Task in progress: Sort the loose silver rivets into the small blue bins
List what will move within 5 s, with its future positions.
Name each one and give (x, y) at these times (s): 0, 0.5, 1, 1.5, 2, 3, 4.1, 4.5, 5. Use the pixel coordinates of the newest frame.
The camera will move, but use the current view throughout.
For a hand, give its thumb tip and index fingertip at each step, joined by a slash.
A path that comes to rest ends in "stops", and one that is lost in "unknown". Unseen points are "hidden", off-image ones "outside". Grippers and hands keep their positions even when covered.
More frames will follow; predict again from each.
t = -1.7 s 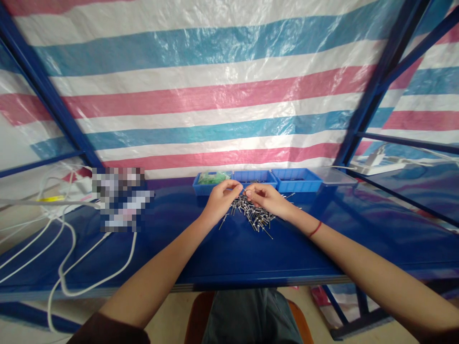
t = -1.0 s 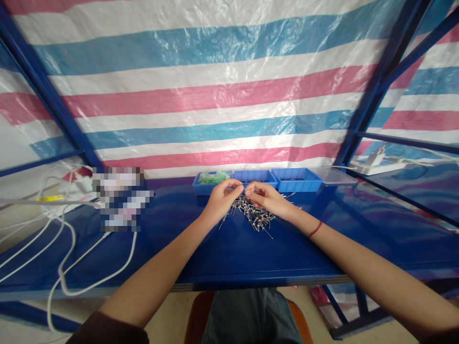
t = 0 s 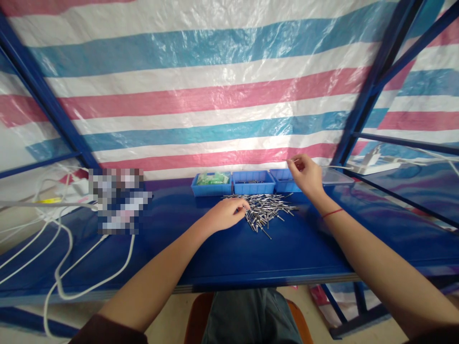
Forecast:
left hand: (246, 210)/(250, 210) (247, 218)/(248, 222) (242, 194)/(243, 198) (250, 197)/(248, 198) (249, 195)/(248, 196) (250, 213)/(254, 208) (250, 202)/(250, 204) (244, 195)/(245, 197) (243, 191)/(242, 191)
right hand: (287, 162)/(289, 164) (274, 173)/(274, 167) (250, 191)/(247, 190) (246, 191)/(247, 192) (246, 192)/(245, 192) (284, 169)/(279, 172) (256, 183)/(252, 180) (247, 194)/(244, 193) (243, 196)/(245, 203)

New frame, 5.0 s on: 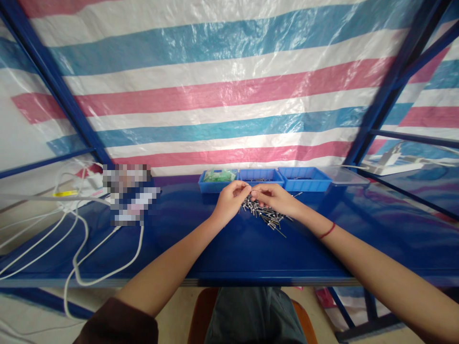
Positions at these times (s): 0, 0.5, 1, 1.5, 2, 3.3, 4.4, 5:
silver rivet: (252, 188) (252, 182) (259, 180) hidden hidden hidden hidden hidden
silver rivet: hidden hidden hidden hidden hidden (254, 189) (280, 169) hidden
left hand: (250, 189)/(249, 189) (249, 186)/(250, 185) (258, 196)/(258, 196) (270, 224)/(271, 219) (269, 220)/(268, 220) (253, 190)/(253, 190) (261, 204)/(262, 194) (269, 220)/(269, 219)
right hand: (250, 194)/(252, 201) (254, 186)/(253, 184) (266, 175)/(265, 177) (292, 171)/(292, 166) (278, 176)/(275, 174) (252, 195)/(255, 199) (279, 171)/(279, 171) (283, 176)/(280, 174)

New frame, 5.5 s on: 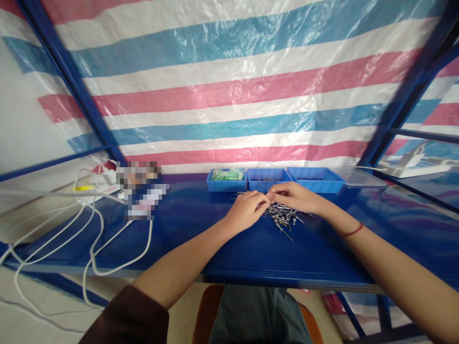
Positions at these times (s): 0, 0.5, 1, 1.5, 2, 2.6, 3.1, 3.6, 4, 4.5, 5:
silver rivet: hidden (263, 196) (264, 193) (264, 189) (262, 187) (263, 190) (263, 187) hidden hidden hidden hidden
left hand: (268, 204)/(268, 206) (262, 200)/(264, 199) (264, 198)/(262, 191) (265, 192)/(262, 192) (261, 190)/(259, 188) (266, 194)/(266, 195) (262, 190)/(259, 189) (274, 216)/(276, 210) (277, 219)/(274, 218) (276, 216)/(273, 216) (263, 196)/(263, 197)
right hand: (268, 198)/(271, 205) (265, 199)/(268, 205) (265, 196)/(267, 200) (263, 194)/(267, 201) (263, 191)/(267, 196) (263, 188)/(263, 191) (265, 190)/(264, 194) (302, 166)/(302, 171) (277, 175)/(279, 183) (270, 182)/(275, 191) (263, 192)/(264, 199)

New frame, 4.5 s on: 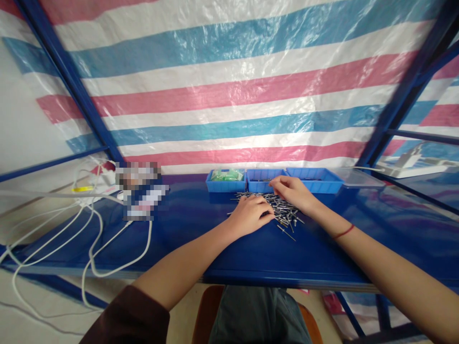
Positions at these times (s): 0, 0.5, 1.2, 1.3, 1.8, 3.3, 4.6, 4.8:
silver rivet: hidden (263, 193) (261, 188) (261, 186) (270, 180) hidden hidden hidden
silver rivet: hidden hidden hidden hidden hidden (261, 187) (261, 182) (275, 176)
left hand: (275, 216)/(273, 216) (263, 196)/(262, 197) (260, 189)/(260, 187) (259, 189)/(260, 187) (260, 194)/(262, 189) (260, 191)/(261, 192) (258, 188)/(259, 189) (259, 191)/(260, 187)
right hand: (270, 182)/(274, 192) (263, 193)/(264, 199) (262, 191)/(263, 198) (264, 189)/(264, 192) (277, 178)/(278, 180) (269, 185)/(270, 185) (265, 184)/(268, 186) (279, 174)/(280, 177)

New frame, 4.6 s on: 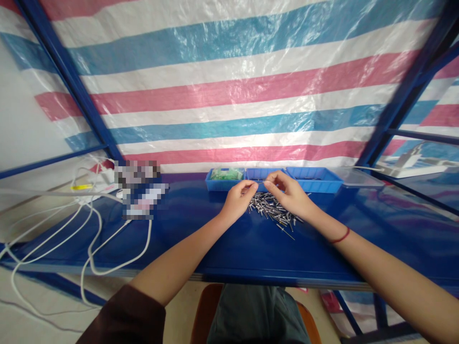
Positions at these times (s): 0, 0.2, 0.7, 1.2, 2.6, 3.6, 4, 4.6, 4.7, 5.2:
silver rivet: (260, 182) (274, 175) hidden hidden hidden hidden hidden hidden hidden hidden
silver rivet: hidden hidden hidden (264, 202) (259, 185) (274, 179) hidden hidden hidden hidden
left hand: (257, 187)/(259, 188) (259, 190)/(259, 186) (264, 212)/(267, 208) (262, 206)/(265, 206) (257, 187)/(258, 185) (261, 194)/(262, 190) (276, 225)/(277, 218) (280, 223)/(282, 221) (279, 220)/(279, 220) (277, 219)/(276, 219)
right hand: (264, 183)/(267, 185) (278, 173)/(279, 177) (295, 177)/(290, 176) (270, 204)/(266, 207) (261, 190)/(259, 196) (279, 176)/(279, 176) (306, 170)/(305, 164) (279, 182)/(276, 179) (278, 183)/(275, 180) (275, 188)/(271, 184)

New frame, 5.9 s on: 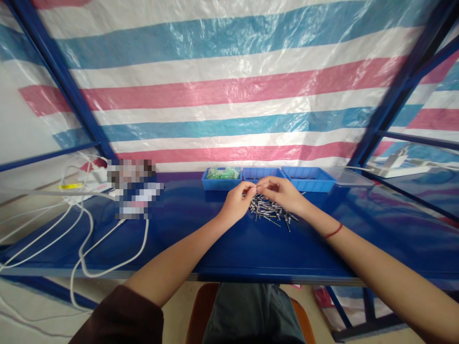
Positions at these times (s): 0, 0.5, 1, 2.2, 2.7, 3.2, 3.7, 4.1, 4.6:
silver rivet: hidden hidden hidden hidden hidden hidden (258, 196) (255, 185) (259, 186)
left hand: (254, 190)/(256, 190) (254, 185)/(253, 183) (254, 187)/(255, 187) (263, 207)/(260, 210) (263, 209)/(260, 210) (259, 211)/(259, 210) (257, 198)/(257, 200) (251, 185)/(253, 190) (259, 191)/(260, 190)
right hand: (257, 190)/(257, 189) (257, 190)/(256, 193) (262, 184)/(263, 185) (273, 182)/(272, 186) (272, 186)/(270, 191) (271, 190)/(270, 196) (270, 193)/(264, 195) (263, 190)/(260, 185) (261, 187)/(262, 186)

